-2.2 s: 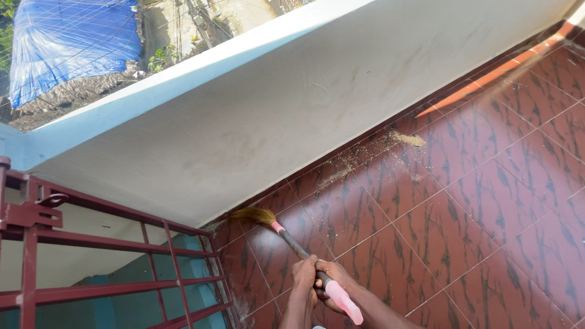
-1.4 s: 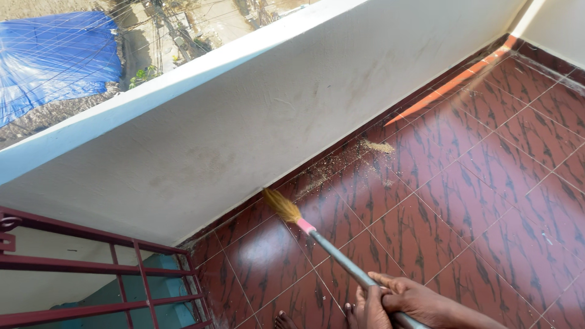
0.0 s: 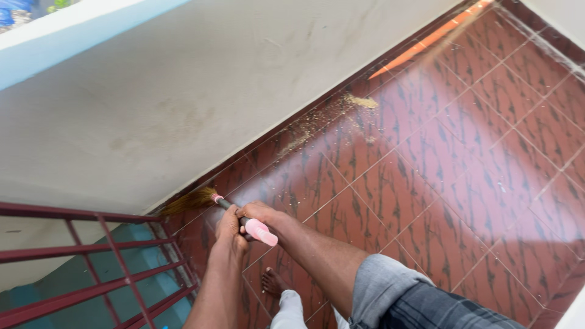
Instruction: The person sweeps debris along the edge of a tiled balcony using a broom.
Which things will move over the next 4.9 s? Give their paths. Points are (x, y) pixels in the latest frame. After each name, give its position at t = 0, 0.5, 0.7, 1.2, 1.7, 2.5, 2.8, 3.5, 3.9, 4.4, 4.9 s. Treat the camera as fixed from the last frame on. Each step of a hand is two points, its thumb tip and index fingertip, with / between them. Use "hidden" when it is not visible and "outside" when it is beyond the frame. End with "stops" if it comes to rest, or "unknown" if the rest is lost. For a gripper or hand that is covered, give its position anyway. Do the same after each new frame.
grass broom with pink and grey handle: (226, 205) (268, 192) (293, 185) (315, 188) (246, 235) (252, 192) (275, 173) (286, 190) (257, 214) (256, 204) (309, 175)
left hand: (236, 206)/(238, 211) (269, 196)/(273, 200) (293, 188)/(297, 193) (323, 208)/(330, 209) (263, 240)/(269, 242) (259, 197)/(261, 201) (275, 180)/(278, 183) (289, 199)/(297, 199) (262, 221)/(271, 222) (266, 213)/(269, 215) (312, 188)/(315, 192)
right hand: (237, 213)/(236, 219) (266, 201)/(264, 205) (288, 194)/(286, 197) (325, 214)/(321, 213) (263, 248)/(261, 249) (259, 201)/(260, 207) (274, 183)/(274, 188) (292, 206)/(292, 209) (264, 229)/(264, 233) (270, 218)/(269, 221) (309, 193)/(310, 194)

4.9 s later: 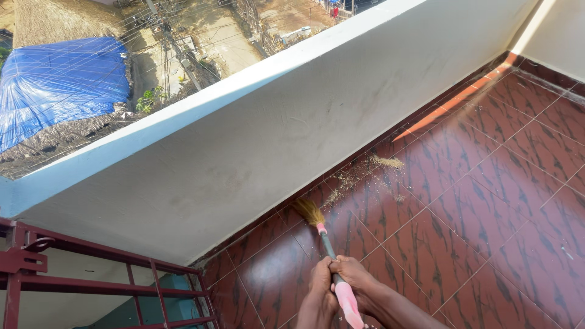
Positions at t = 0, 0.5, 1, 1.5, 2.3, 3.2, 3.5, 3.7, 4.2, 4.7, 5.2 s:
grass broom with pink and grey handle: (327, 245) (310, 268) (313, 274) (335, 248) (244, 305) (304, 237) (317, 249) (334, 253) (367, 242) (358, 235) (338, 248)
left hand: (331, 259)/(334, 263) (337, 290)/(339, 285) (320, 278)/(323, 284) (355, 276)/(358, 273) (257, 307)/(265, 306) (311, 242)/(313, 247) (325, 250)/(326, 253) (337, 256)/(339, 260) (365, 245)/(369, 250) (363, 240)/(365, 244) (346, 255)/(348, 260)
right hand: (327, 266)/(328, 266) (341, 300)/(329, 293) (325, 286)/(325, 291) (355, 285)/(355, 266) (255, 317)/(254, 318) (314, 246)/(315, 251) (356, 266)/(341, 265) (380, 271)/(364, 273) (414, 254)/(405, 262) (371, 245)/(373, 251) (349, 262)/(349, 267)

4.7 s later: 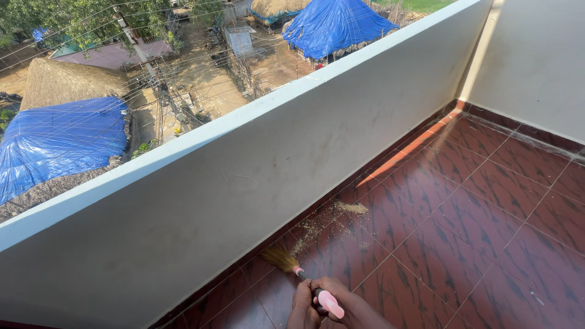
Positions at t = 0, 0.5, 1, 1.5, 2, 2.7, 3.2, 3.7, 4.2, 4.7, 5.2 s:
grass broom with pink and grey handle: (303, 276) (282, 290) (280, 293) (259, 309) (262, 319) outside outside (316, 318) (301, 316) outside (284, 312)
left hand: (311, 281)/(314, 285) (292, 298)/(294, 304) (284, 299)/(288, 303) (263, 302)/(270, 303) (261, 320)/(268, 319) outside outside (321, 315)/(324, 317) (317, 313)/(321, 316) (308, 317)/(311, 321) (297, 324)/(301, 328)
right hand: (311, 285)/(313, 291) (290, 304)/(291, 310) (281, 312)/(280, 318) (256, 319)/(256, 324) outside outside outside (322, 327)/outside (319, 324)/outside (308, 321)/(308, 327) outside

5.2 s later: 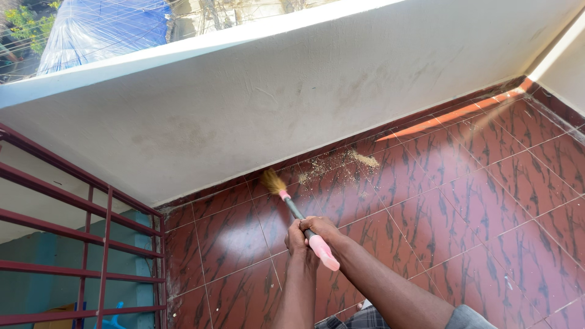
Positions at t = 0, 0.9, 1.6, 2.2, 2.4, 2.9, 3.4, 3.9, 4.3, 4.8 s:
grass broom with pink and grey handle: (294, 211) (332, 200) (314, 201) (316, 186) (328, 183) (359, 173) (349, 172) (310, 177) (305, 188) (338, 171)
left hand: (301, 225)/(304, 229) (333, 209)/(335, 214) (323, 201)/(326, 205) (312, 193)/(316, 197) (319, 191)/(323, 196) (365, 182)/(369, 188) (362, 173)/(366, 178) (322, 173)/(326, 178) (313, 183)/(317, 188) (341, 175)/(345, 179)
right hand: (300, 226)/(297, 231) (336, 212)/(334, 216) (327, 203)/(326, 207) (317, 194)/(317, 197) (324, 193)/(322, 196) (364, 183)/(362, 187) (366, 171)/(366, 178) (328, 170)/(329, 177) (315, 186)/(315, 188) (345, 177)/(344, 178)

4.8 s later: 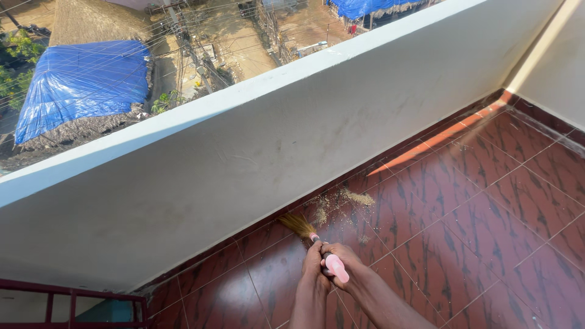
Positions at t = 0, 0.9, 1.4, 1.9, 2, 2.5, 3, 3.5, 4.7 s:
grass broom with pink and grey handle: (316, 240) (346, 245) (332, 292) (357, 250) (360, 243) (332, 250) (354, 249) (327, 242) (309, 236)
left hand: (321, 243)/(326, 245) (357, 245)/(365, 247) (346, 272)/(354, 275) (363, 255)/(369, 258) (364, 250)/(370, 252) (348, 247)/(355, 248) (355, 252)/(362, 257) (342, 237)/(350, 240) (318, 238)/(324, 243)
right hand: (323, 249)/(323, 250) (366, 247)/(369, 258) (354, 280)/(357, 286) (366, 262)/(367, 266) (367, 256)/(366, 261) (354, 252)/(355, 263) (358, 260)/(357, 264) (347, 244)/(348, 255) (312, 245)/(310, 250)

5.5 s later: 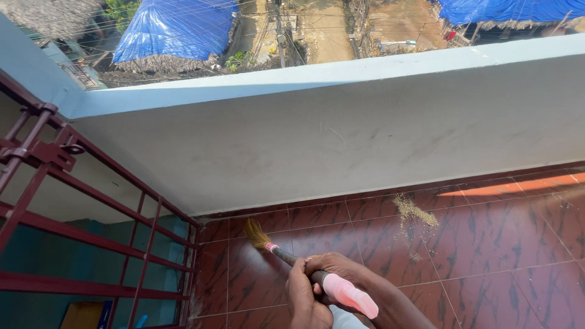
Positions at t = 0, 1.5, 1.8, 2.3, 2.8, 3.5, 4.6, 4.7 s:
grass broom with pink and grey handle: (286, 257) (366, 243) (399, 255) (464, 263) (481, 277) (431, 307) (457, 231) (454, 225)
left hand: (302, 259)/(309, 262) (370, 249)/(371, 255) (399, 259)/(400, 264) (459, 271)/(467, 276) (487, 300)/(490, 306) (428, 315)/(430, 324) (461, 223)/(458, 237) (461, 226)/(458, 233)
right hand: (300, 264)/(300, 276) (380, 254)/(379, 258) (413, 266)/(411, 270) (467, 280)/(467, 282) (503, 310)/(497, 309) (422, 325)/(420, 318) (456, 223)/(457, 224) (456, 217)/(456, 218)

